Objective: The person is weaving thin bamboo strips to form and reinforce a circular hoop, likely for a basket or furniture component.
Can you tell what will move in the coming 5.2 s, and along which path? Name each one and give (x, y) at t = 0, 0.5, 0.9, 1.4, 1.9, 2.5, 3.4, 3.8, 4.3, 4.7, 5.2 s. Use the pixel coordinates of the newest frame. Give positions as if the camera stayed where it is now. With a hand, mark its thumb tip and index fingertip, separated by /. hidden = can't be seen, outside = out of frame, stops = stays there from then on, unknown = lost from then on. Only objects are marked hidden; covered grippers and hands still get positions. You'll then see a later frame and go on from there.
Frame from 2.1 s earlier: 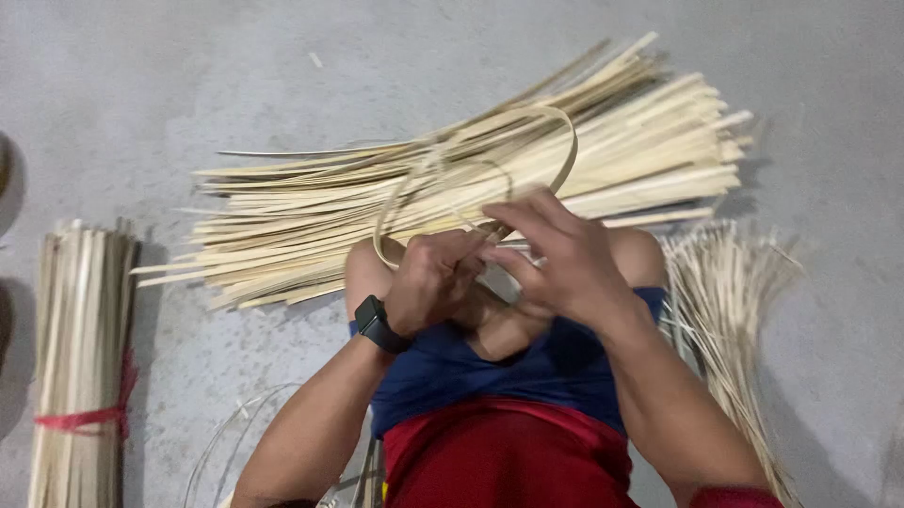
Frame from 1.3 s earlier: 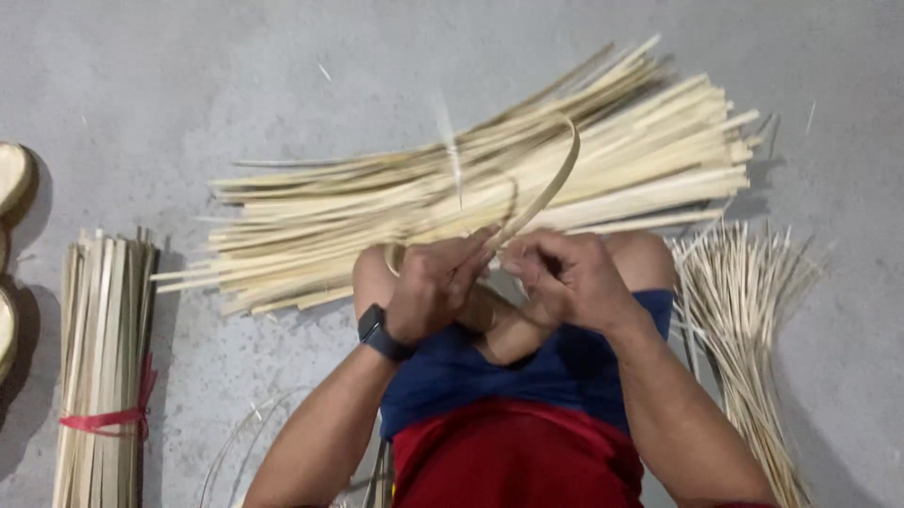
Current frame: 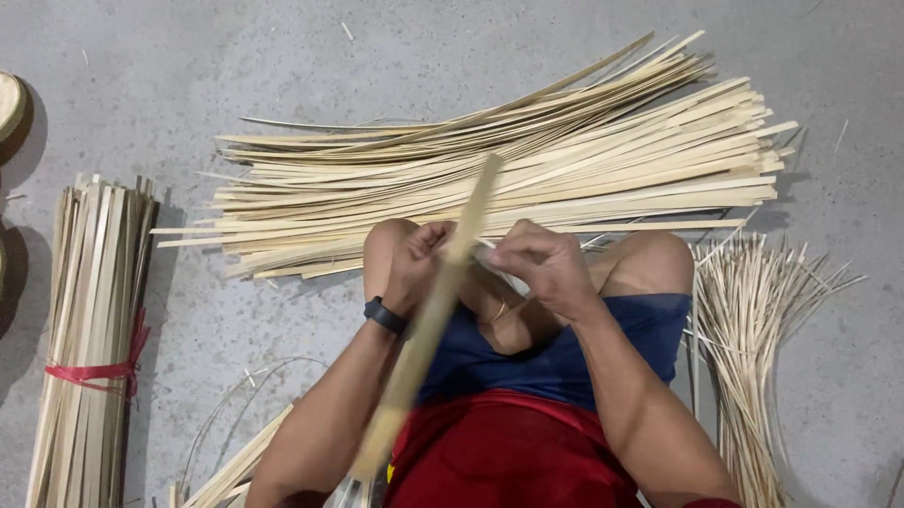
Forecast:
bamboo strip hoop: (428, 317) (425, 332) (462, 300) (527, 268) (527, 270) (511, 166) (573, 337) (567, 310) (560, 261) (551, 188) (642, 123)
thin bamboo binding strip: (483, 243) (438, 192) (434, 142) (590, 387) (512, 363) (829, 187) (520, 215) (564, 171) (617, 118) (611, 135) (603, 158)
left hand: (455, 244)/(460, 228) (485, 224)/(483, 243) (468, 195)/(460, 221) (498, 239)/(507, 216) (502, 235)/(507, 222) (453, 177)/(444, 160) (505, 154)/(530, 225) (502, 182)/(505, 225) (454, 175)/(452, 216) (409, 171)/(428, 200) (401, 221)/(409, 221)
right hand: (493, 264)/(489, 260) (506, 231)/(512, 229) (526, 233)/(528, 221) (524, 238)/(517, 263) (509, 369)/(536, 396) (825, 185)/(784, 193) (510, 246)/(555, 236) (555, 208)/(604, 211) (645, 162)/(655, 207) (705, 181)/(661, 186) (641, 130)/(626, 147)

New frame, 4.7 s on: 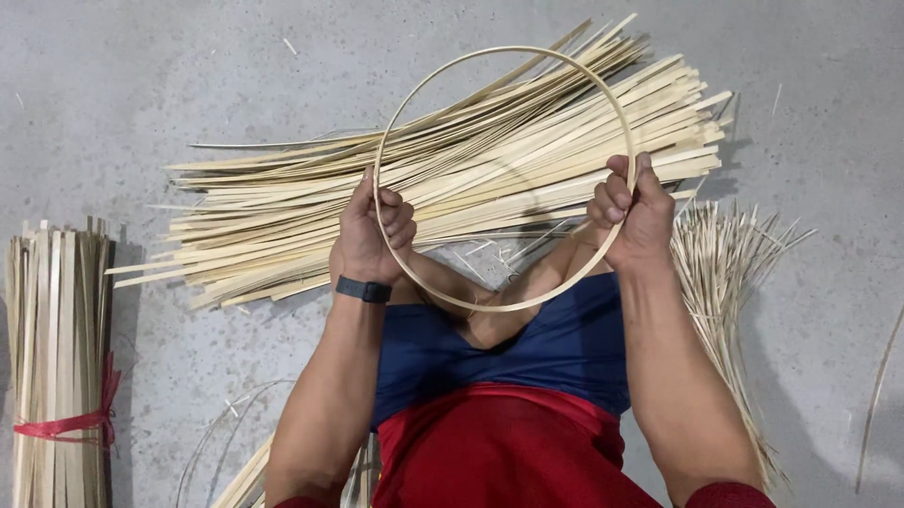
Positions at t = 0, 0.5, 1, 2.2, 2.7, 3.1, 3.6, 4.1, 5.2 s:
bamboo strip hoop: (504, 178) (584, 106) hidden hidden hidden hidden hidden hidden hidden
bamboo strip hoop: hidden hidden hidden (562, 308) (494, 326) (491, 284) (487, 291) (489, 295) (494, 261)
thin bamboo binding strip: (554, 120) (549, 143) (544, 166) hidden (837, 170) (506, 317) (503, 321) (515, 305) (542, 220)
left hand: (362, 175)/(384, 201) (363, 226)/(371, 226) (415, 220)/(415, 212) (250, 344)/(252, 341) (180, 232)/(195, 222) (457, 218)/(470, 228) (502, 247)/(496, 269) (502, 263)/(496, 279) (473, 225)/(485, 240)
right hand: (648, 156)/(609, 166) (582, 113)/(572, 131) (552, 207)/(544, 213) outside (776, 142)/(830, 99) (565, 244)/(504, 253) (560, 264)/(496, 264) (539, 267)/(524, 252) (577, 202)/(571, 208)

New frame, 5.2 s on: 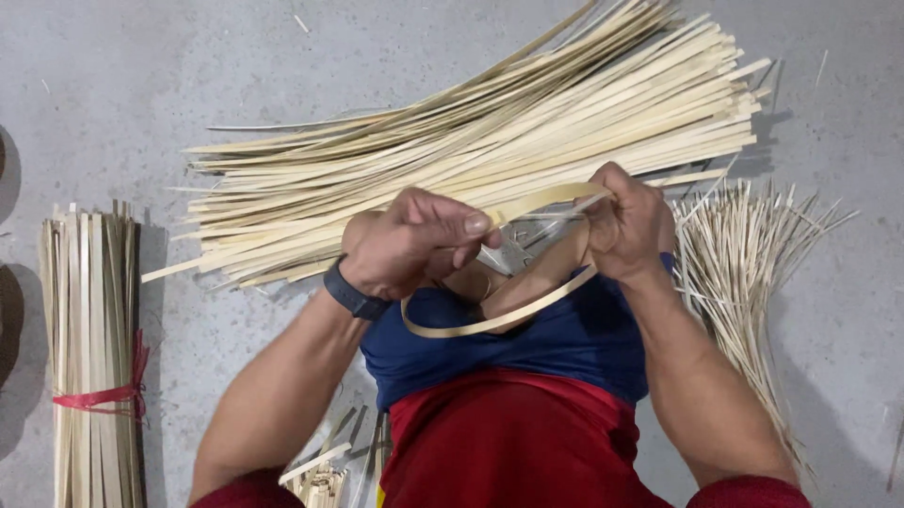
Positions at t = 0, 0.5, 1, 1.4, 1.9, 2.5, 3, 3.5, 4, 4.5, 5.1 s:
bamboo strip hoop: (501, 260) (477, 162) (489, 178) (506, 196) (490, 161) (518, 196) (593, 192) (482, 152) (610, 209) (484, 144) (453, 109)
thin bamboo binding strip: (554, 216) (499, 213) (519, 225) (460, 207) (520, 309) (465, 228) (829, 124) (438, 167) (517, 243) (564, 281) (426, 169)
left hand: (477, 225)/(491, 239) (446, 224)/(465, 224) (447, 230)/(464, 239) (476, 240)/(487, 235) (449, 219)/(462, 227) (487, 255)/(500, 247) (504, 244)/(520, 238) (496, 229)/(506, 224) (525, 275)/(544, 279) (460, 222)/(462, 197) (359, 234)/(381, 242)
right hand: (589, 198)/(586, 202) (548, 226)/(539, 225) (520, 235)/(527, 226) (498, 210)/(504, 181) (526, 268)/(513, 270) (492, 235)/(485, 216) (541, 227)/(537, 212) (511, 229)/(508, 200) (479, 194)/(484, 201) (471, 250)/(471, 244) (402, 235)/(406, 244)

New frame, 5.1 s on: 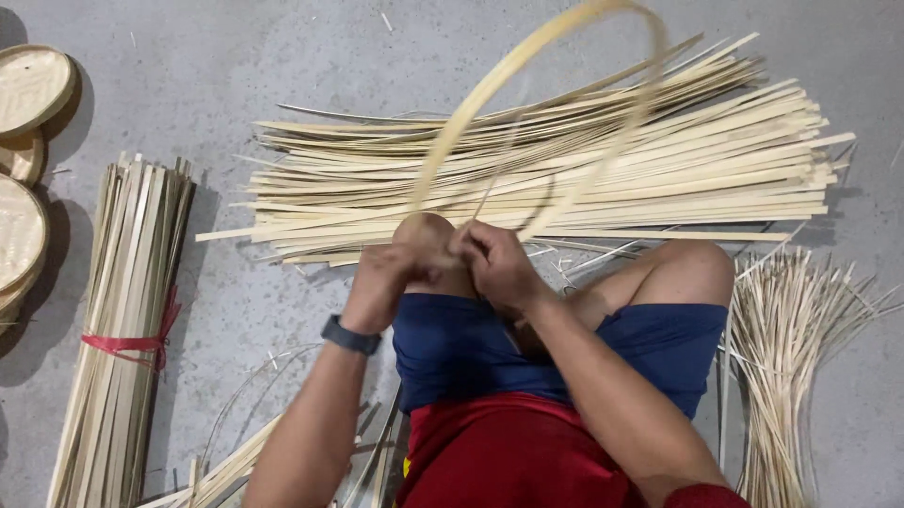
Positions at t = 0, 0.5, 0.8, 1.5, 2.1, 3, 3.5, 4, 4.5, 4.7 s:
bamboo strip hoop: (537, 124) (454, 326) (454, 334) (533, 225) (565, 286) (592, 284) (600, 327) (609, 341) (597, 272) (577, 251)
thin bamboo binding strip: (494, 176) (470, 168) (471, 176) (646, 264) (557, 364) (597, 182) (527, 195) (537, 205) (776, 120) (753, 133)
left hand: (420, 228)/(438, 240) (501, 249)/(503, 231) (517, 238)/(522, 238) (463, 178)/(463, 174) (535, 248)/(547, 233) (495, 187)/(498, 200) (538, 181)/(555, 231) (532, 146)/(541, 232) (507, 175)/(494, 214) (473, 160)/(478, 198)
right hand: (458, 237)/(457, 246) (526, 233)/(529, 229) (546, 228)/(551, 224) (751, 246)/(704, 240) (536, 341)/(557, 375) (589, 234)/(580, 233) (545, 229)/(583, 213) (550, 226)/(582, 231) (749, 166)/(728, 205) (722, 160)/(682, 188)

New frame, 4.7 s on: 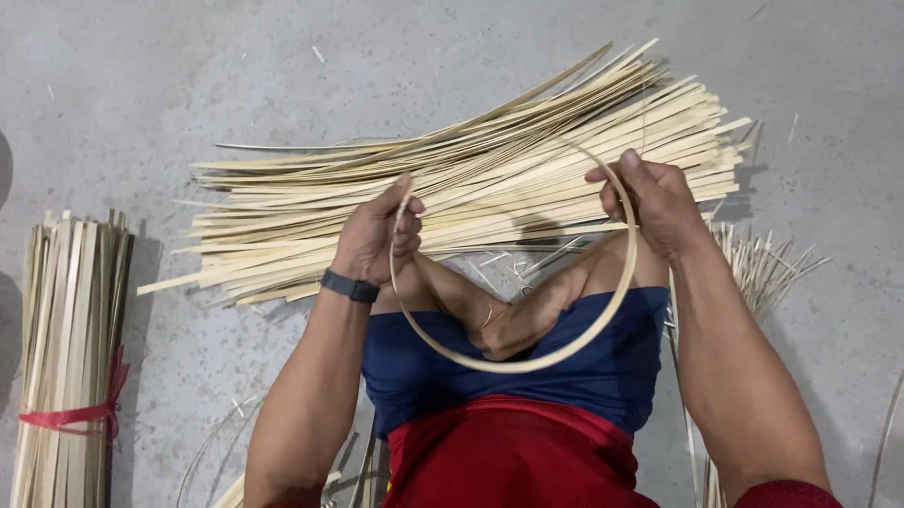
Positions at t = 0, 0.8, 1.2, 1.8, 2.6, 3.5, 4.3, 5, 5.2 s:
bamboo strip hoop: (513, 251) (479, 290) hidden hidden hidden hidden hidden hidden hidden
bamboo strip hoop: hidden hidden hidden (503, 239) (568, 294) (506, 307) (492, 311) (515, 288) (523, 252)
thin bamboo binding strip: (644, 127) hidden hidden hidden hidden (501, 330) (526, 335) (577, 205) (593, 221)
left hand: (402, 176)/(413, 212) (394, 210)/(400, 245) (404, 232)/(391, 211) (429, 212)/(425, 209) (243, 308)/(253, 309) (517, 252)/(507, 275) (528, 275)/(515, 284) (509, 248)/(514, 267) (484, 244)/(491, 261)
right hand: (623, 154)/(597, 183) (541, 196)/(537, 200) (588, 64)/(579, 69) (627, 218)/(608, 236) outside/(898, 237) (577, 287)/(500, 280) (557, 288)/(538, 278) (579, 243)/(611, 242) (618, 221)/(612, 229)

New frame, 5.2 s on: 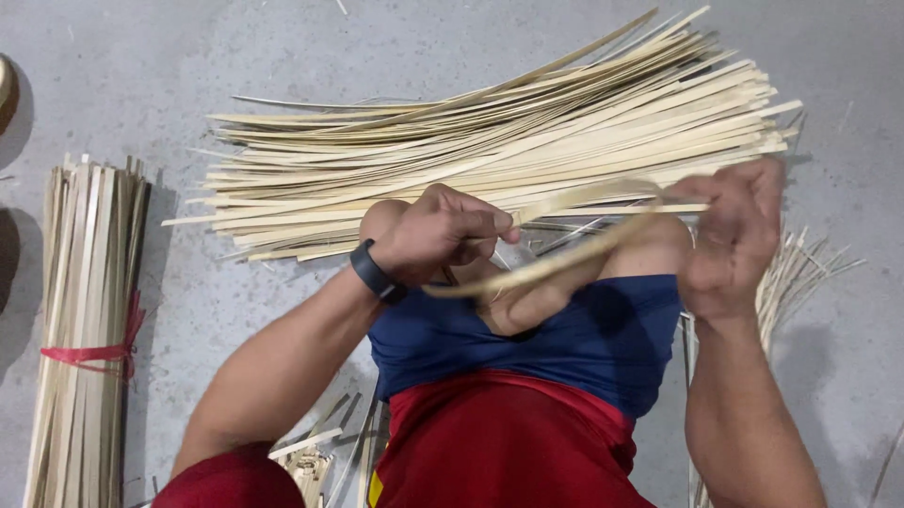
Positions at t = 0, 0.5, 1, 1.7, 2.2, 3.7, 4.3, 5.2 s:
bamboo strip hoop: (544, 237) (512, 156) (541, 202) (568, 234) (529, 179) (685, 248) (491, 169) (504, 349)
thin bamboo binding strip: (621, 210) (523, 240) (481, 217) (536, 264) (459, 198) hidden hidden hidden
left hand: (503, 227)/(510, 244) (469, 220)/(483, 227) (485, 243)/(497, 247) (499, 240)/(508, 248) (485, 229)/(494, 227) (570, 293)/(586, 298) (458, 213)/(451, 185) (456, 226)/(453, 231)
right hand: (650, 212)/(641, 220) (553, 257)/(554, 257) (472, 186)/(493, 204) (575, 257)/(571, 261) (522, 229)/(519, 215) (559, 229)/(539, 254) (483, 214)/(479, 219) (456, 210)/(459, 212)

